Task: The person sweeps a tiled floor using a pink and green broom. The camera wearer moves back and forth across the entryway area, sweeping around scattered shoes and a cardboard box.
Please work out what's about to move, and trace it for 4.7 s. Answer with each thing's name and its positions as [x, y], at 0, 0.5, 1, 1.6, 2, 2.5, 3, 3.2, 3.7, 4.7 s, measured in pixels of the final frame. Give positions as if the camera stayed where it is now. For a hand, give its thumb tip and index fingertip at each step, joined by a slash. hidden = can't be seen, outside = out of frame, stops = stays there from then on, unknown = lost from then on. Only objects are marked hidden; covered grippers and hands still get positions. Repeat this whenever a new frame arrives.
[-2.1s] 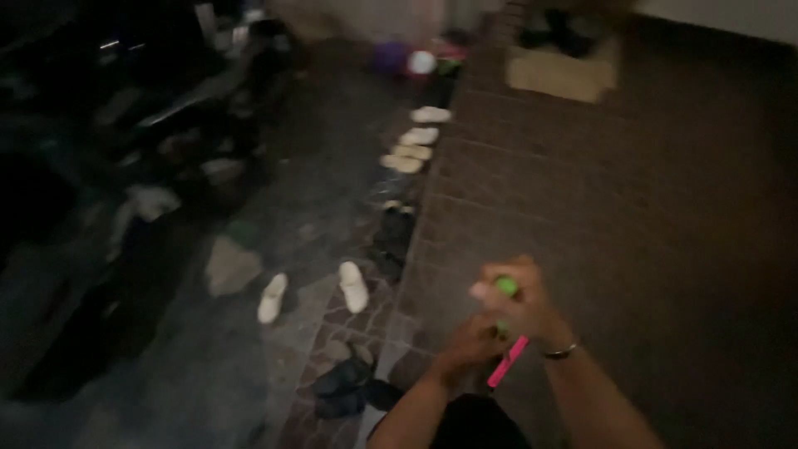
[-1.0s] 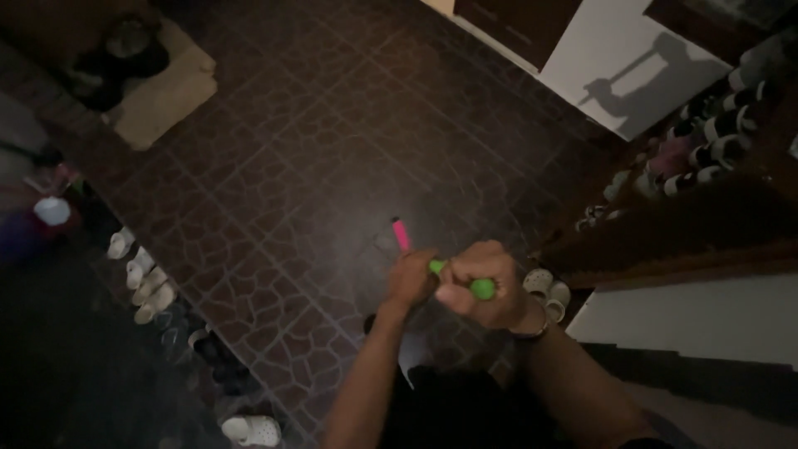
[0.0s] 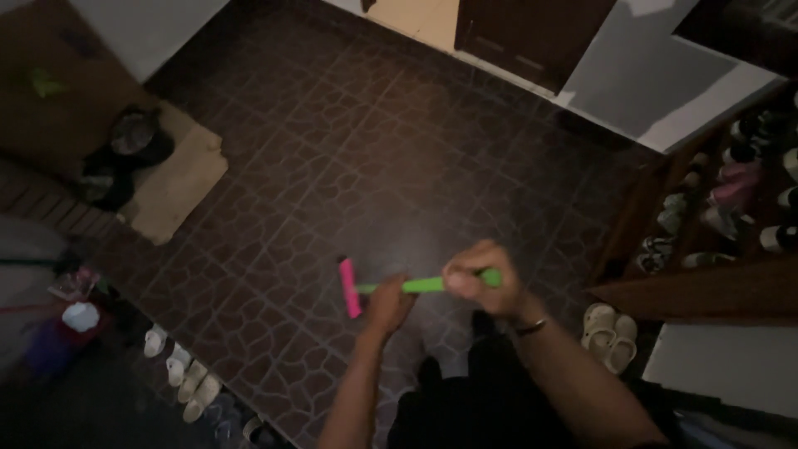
pink and green broom: [411, 286] [443, 179] [444, 132] [348, 110] [223, 192] [163, 245] [119, 272] [52, 282] [64, 164] [197, 220]
left hand: [416, 292]/[409, 281] [445, 203]/[437, 200] [450, 163]/[443, 160] [369, 133]/[367, 132] [251, 211]/[244, 209] [203, 257]/[197, 261] [184, 285]/[178, 290] [123, 299]/[114, 298] [134, 172]/[134, 172] [222, 241]/[226, 233]
right hand: [455, 279]/[461, 293] [488, 110]/[503, 127] [511, 26]/[522, 58] [351, 19]/[368, 33] [217, 123]/[240, 126] [57, 179]/[87, 177] [34, 231]/[35, 216] outside outside [173, 185]/[190, 193]

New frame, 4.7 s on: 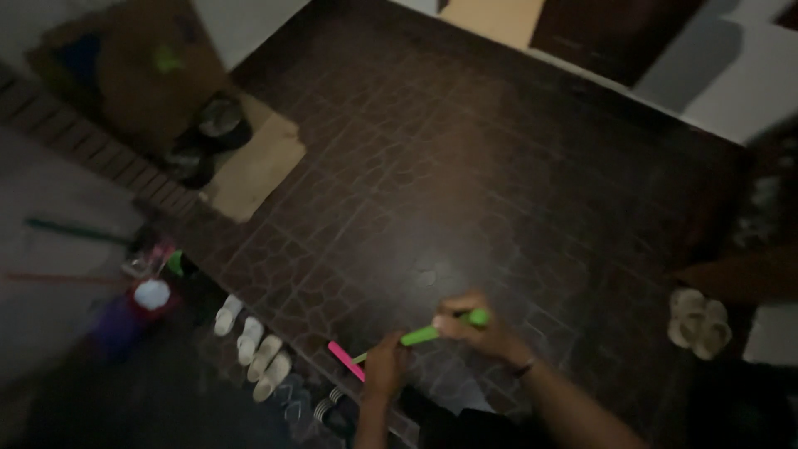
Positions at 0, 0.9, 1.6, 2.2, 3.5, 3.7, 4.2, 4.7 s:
pink and green broom: [409, 339] [555, 321] [647, 173] [603, 75] outside outside [396, 77] [376, 128]
left hand: [404, 347]/[406, 334] [534, 323]/[523, 320] [617, 201]/[617, 195] [581, 121]/[577, 119] [583, 12]/[574, 8] [540, 25]/[530, 21] [395, 104]/[392, 106] [392, 160]/[384, 162]
right hand: [438, 323]/[455, 333] [691, 308]/[682, 336] [775, 95]/[775, 125] outside/[718, 9] outside outside [423, 10]/[431, 18] [327, 48]/[338, 61]

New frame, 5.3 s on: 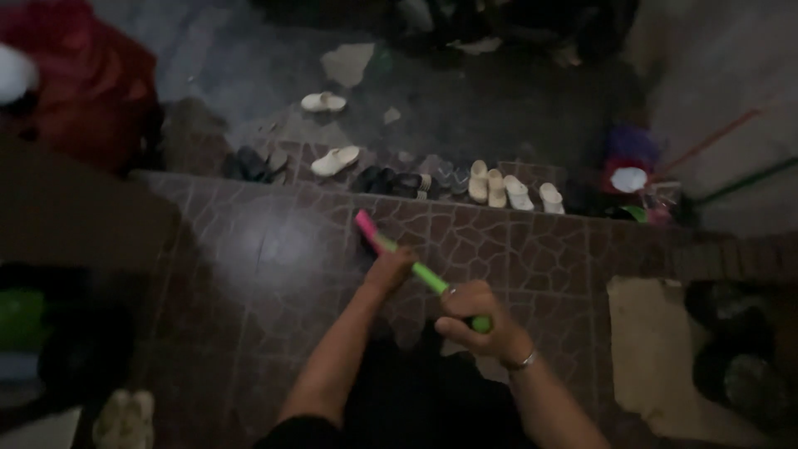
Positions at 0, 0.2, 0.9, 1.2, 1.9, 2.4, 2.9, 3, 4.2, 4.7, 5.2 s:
pink and green broom: [419, 269] [469, 266] [382, 300] [308, 316] [221, 304] [131, 205] [41, 180] [12, 154] outside outside outside
left hand: [410, 269]/[415, 264] [463, 262]/[468, 253] [388, 286]/[389, 281] [332, 302]/[327, 292] [250, 296]/[254, 296] [182, 208]/[178, 209] [108, 187]/[108, 187] [81, 158]/[79, 157] [16, 222]/[13, 223] outside outside
right hand: [435, 323]/[469, 328] [533, 334]/[552, 328] [407, 359]/[438, 364] [341, 352]/[372, 355] [170, 294]/[200, 286] [68, 122]/[108, 135] outside outside outside outside outside

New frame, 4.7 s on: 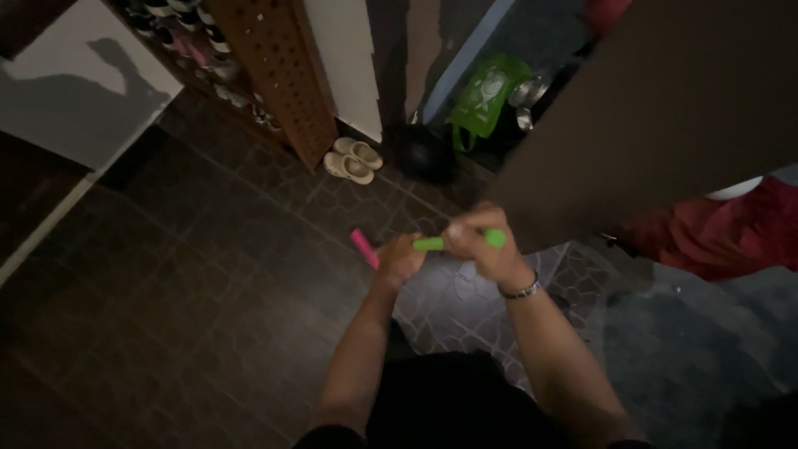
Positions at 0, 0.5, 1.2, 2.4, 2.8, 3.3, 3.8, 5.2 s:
pink and green broom: [421, 244] [425, 168] [405, 171] [318, 46] [254, 83] [120, 219] outside outside
left hand: [427, 246]/[421, 236] [417, 186]/[418, 176] [401, 193]/[395, 195] [326, 90]/[320, 83] [273, 115]/[267, 115] [155, 241]/[147, 235] [40, 206]/[31, 200] outside
right hand: [456, 231]/[475, 256] [477, 119]/[493, 146] [445, 95]/[465, 111] outside outside [97, 148]/[128, 164] outside outside

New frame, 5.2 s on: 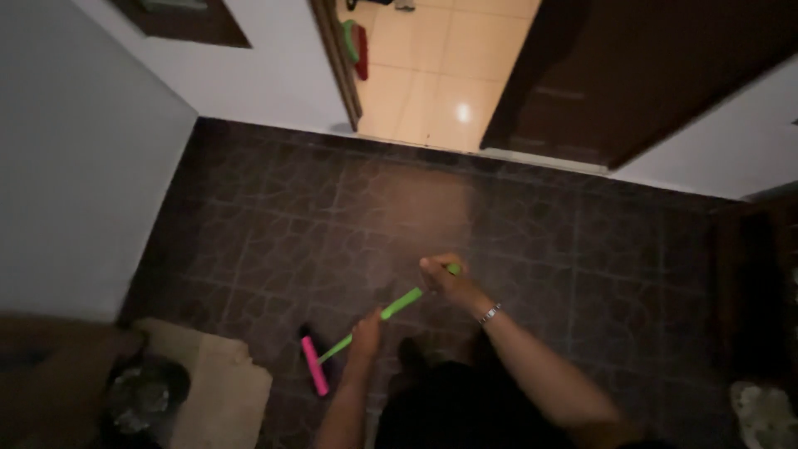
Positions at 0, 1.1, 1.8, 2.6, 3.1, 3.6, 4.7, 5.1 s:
pink and green broom: [387, 313] [260, 189] [217, 97] [264, 65] [327, 50] outside [271, 127] [313, 88]
left hand: [380, 316]/[381, 304] [275, 210]/[277, 199] [239, 119]/[249, 118] [297, 112]/[307, 107] [341, 90]/[339, 87] [387, 66]/[389, 57] [304, 161]/[301, 152] [343, 128]/[339, 114]
right hand: [424, 260]/[439, 281] [258, 113]/[284, 129] [127, 27]/[149, 47] outside/[233, 11] outside outside [265, 38]/[280, 70] [279, 2]/[296, 36]

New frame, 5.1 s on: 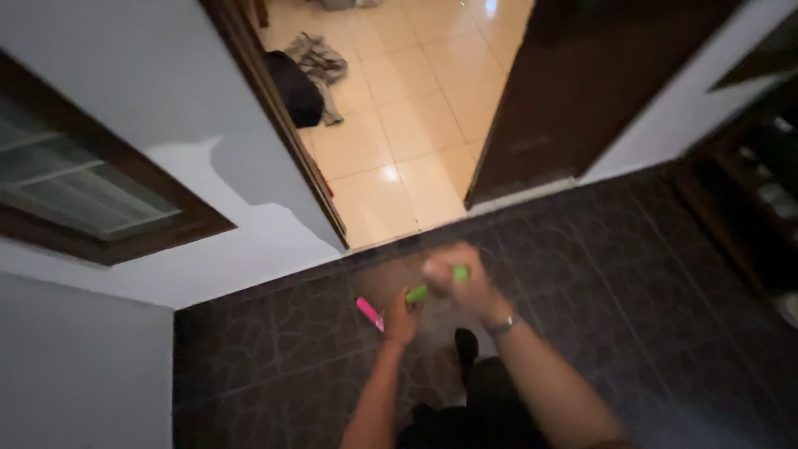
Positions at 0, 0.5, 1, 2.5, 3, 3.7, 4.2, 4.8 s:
pink and green broom: [414, 296] [495, 293] [581, 260] outside outside [426, 420] [321, 362] [445, 208]
left hand: [420, 300]/[407, 285] [483, 303]/[486, 294] [574, 275]/[565, 270] outside outside [431, 412]/[431, 402] [340, 359]/[340, 347] [451, 231]/[448, 227]
right hand: [426, 267]/[447, 287] [570, 230]/[580, 259] [706, 218]/[689, 255] outside outside outside [372, 305]/[375, 323] [470, 125]/[480, 154]

